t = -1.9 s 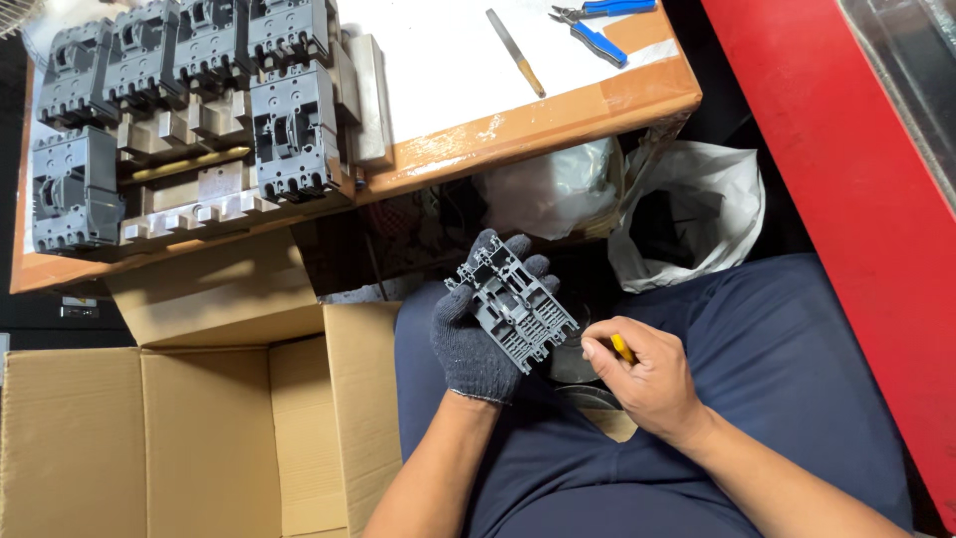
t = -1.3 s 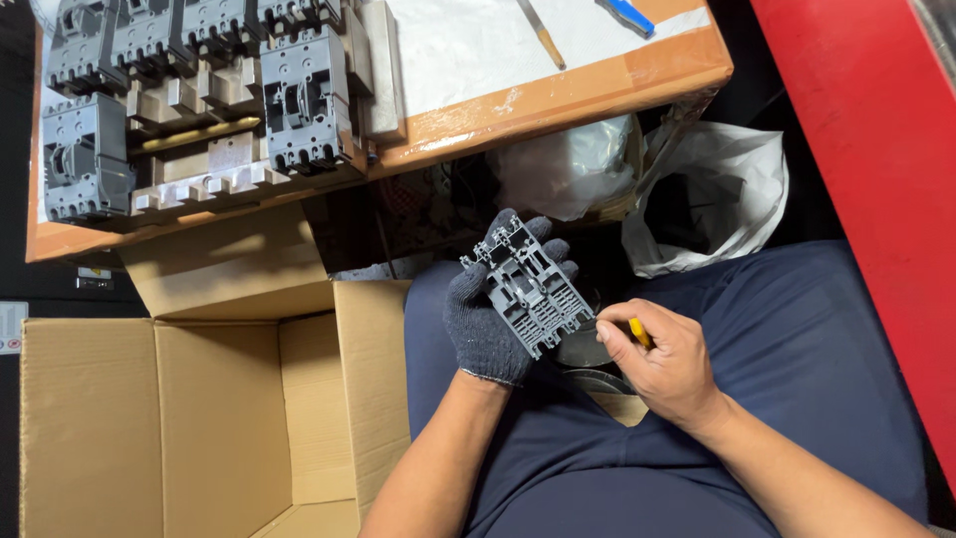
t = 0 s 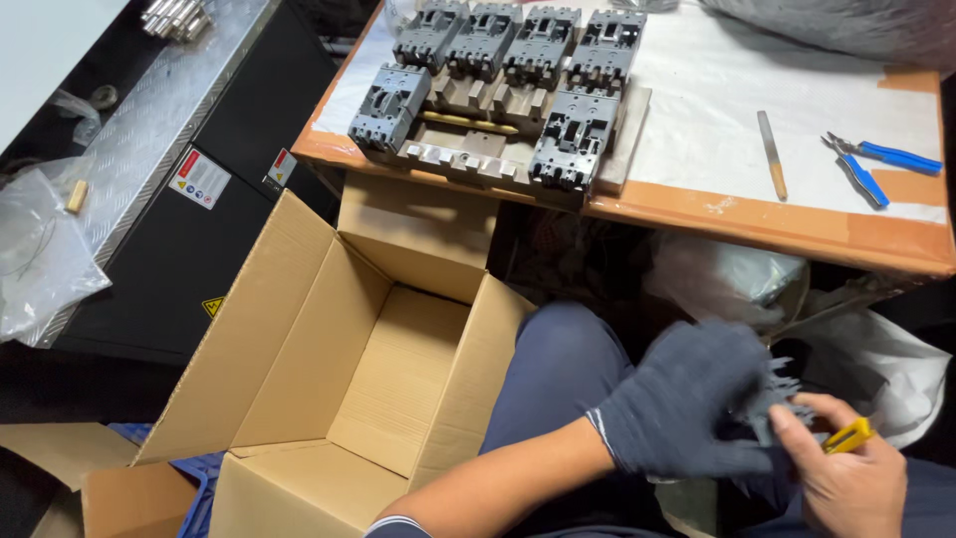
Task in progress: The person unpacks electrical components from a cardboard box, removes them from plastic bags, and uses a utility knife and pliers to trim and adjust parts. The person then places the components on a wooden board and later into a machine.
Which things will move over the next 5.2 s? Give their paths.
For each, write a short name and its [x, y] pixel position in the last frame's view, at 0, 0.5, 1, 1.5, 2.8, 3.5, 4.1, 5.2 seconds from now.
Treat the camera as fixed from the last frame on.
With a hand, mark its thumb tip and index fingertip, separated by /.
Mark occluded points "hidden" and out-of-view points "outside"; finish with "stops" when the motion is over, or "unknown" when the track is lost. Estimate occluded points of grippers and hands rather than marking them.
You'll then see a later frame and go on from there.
grey plastic breaker housing: [769, 396] [472, 74] [466, 73] [467, 106] stops
grey plastic breaker housing: [575, 136] [575, 136] [575, 136] [575, 136] [581, 118] [578, 104] [666, 349] [679, 381]
yellow utility knife: [845, 436] [767, 395] [754, 390] [765, 390] [798, 128] stops
small clear plastic bag: hidden hidden hidden hidden hidden hidden [795, 385] [726, 444]
left hand: [748, 442]/[750, 349] [497, 84]/[472, 32] [480, 78]/[460, 54] [487, 56]/[453, 3] [593, 120]/[564, 91] [584, 109]/[556, 71] [638, 311]/[698, 316] [667, 376]/[694, 361]
right hand: [773, 414]/[786, 403] [753, 408]/[759, 373] [747, 398]/[744, 368] [771, 399]/[763, 371] [737, 269]/[765, 268] [764, 289]/[756, 293] [851, 406]/[814, 406] [744, 410]/[731, 421]

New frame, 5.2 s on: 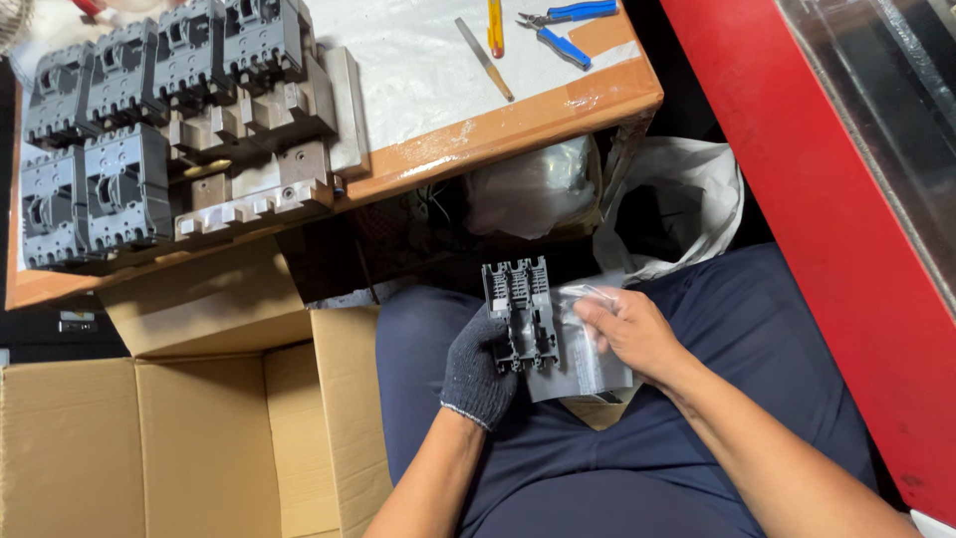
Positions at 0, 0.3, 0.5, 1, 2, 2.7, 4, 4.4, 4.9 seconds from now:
grey plastic breaker housing: [520, 314] [532, 343] [598, 427] [561, 351] [560, 336] [572, 322] [562, 344] [437, 375] [329, 473]
small clear plastic bag: [583, 341] [601, 312] [607, 294] [577, 305] [567, 295] [573, 325] [562, 346] [443, 369] [333, 472]
left hand: [502, 322]/[519, 291] [517, 351]/[547, 331] [569, 402]/[610, 385] [536, 350]/[555, 315] [535, 328]/[544, 294] [545, 335]/[533, 295] [528, 322]/[532, 286] [442, 395]/[433, 363] [338, 484]/[331, 471]
right hand: [580, 305]/[578, 318] [630, 264]/[618, 295] [647, 255]/[624, 275] [616, 277]/[597, 294] [560, 325]/[577, 329] [596, 292]/[611, 305] [559, 347]/[539, 321] [537, 394]/[518, 324] [557, 362]/[538, 335]

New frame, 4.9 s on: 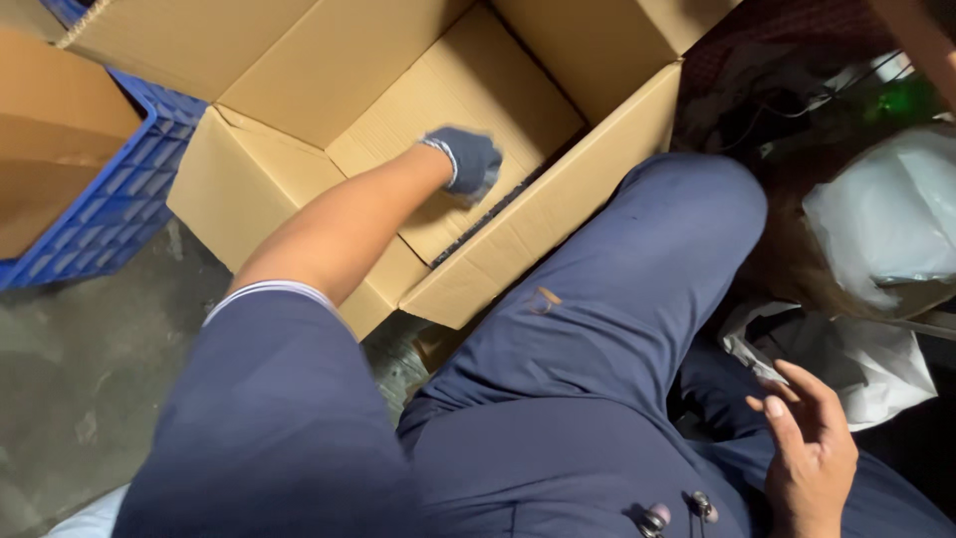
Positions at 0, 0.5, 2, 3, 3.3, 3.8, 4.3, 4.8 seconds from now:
grey plastic breaker housing: [481, 182] [442, 250] hidden hidden hidden hidden hidden hidden
small clear plastic bag: [481, 185] [442, 252] hidden hidden hidden hidden hidden hidden
left hand: [475, 197]/[478, 182] [441, 238]/[442, 223] [775, 508]/[763, 483] [717, 458]/[713, 434] [717, 459]/[709, 434] [712, 465]/[706, 435] stops
right hand: [773, 401]/[787, 367] [764, 404]/[780, 375] [932, 536]/[941, 521] [873, 520]/[882, 497] [879, 525]/[890, 501] [883, 523]/[891, 498] [879, 514]/[887, 491] [878, 511]/[884, 489]

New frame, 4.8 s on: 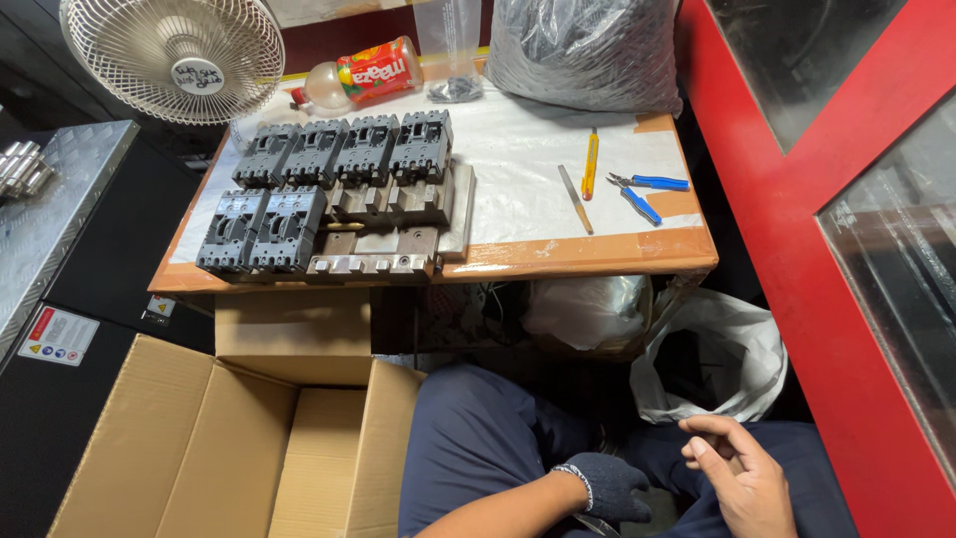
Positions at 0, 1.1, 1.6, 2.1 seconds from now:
left hand: [646, 517]/[639, 492] [651, 502]/[634, 499] [655, 489]/[644, 489] [653, 487]/[643, 488]

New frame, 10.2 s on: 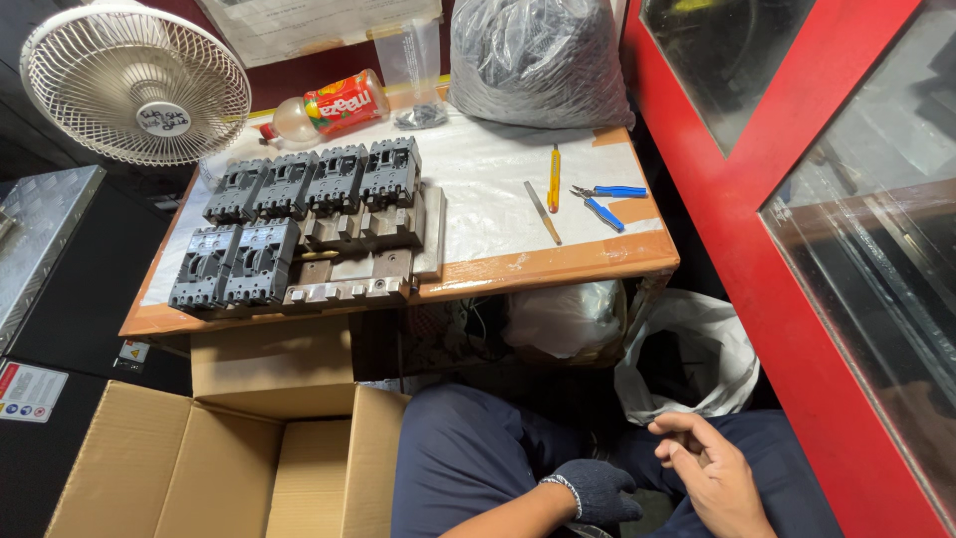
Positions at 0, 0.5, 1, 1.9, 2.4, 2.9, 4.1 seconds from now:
red machine door with window: [874, 284] [874, 284] [874, 284] [874, 284] [874, 284] hidden outside
left hand: [641, 516]/[628, 495] [640, 514]/[626, 496] [641, 512]/[626, 496] [640, 515]/[628, 495] [653, 512]/[644, 491] [818, 388]/[829, 326] [878, 82]/[887, 46]

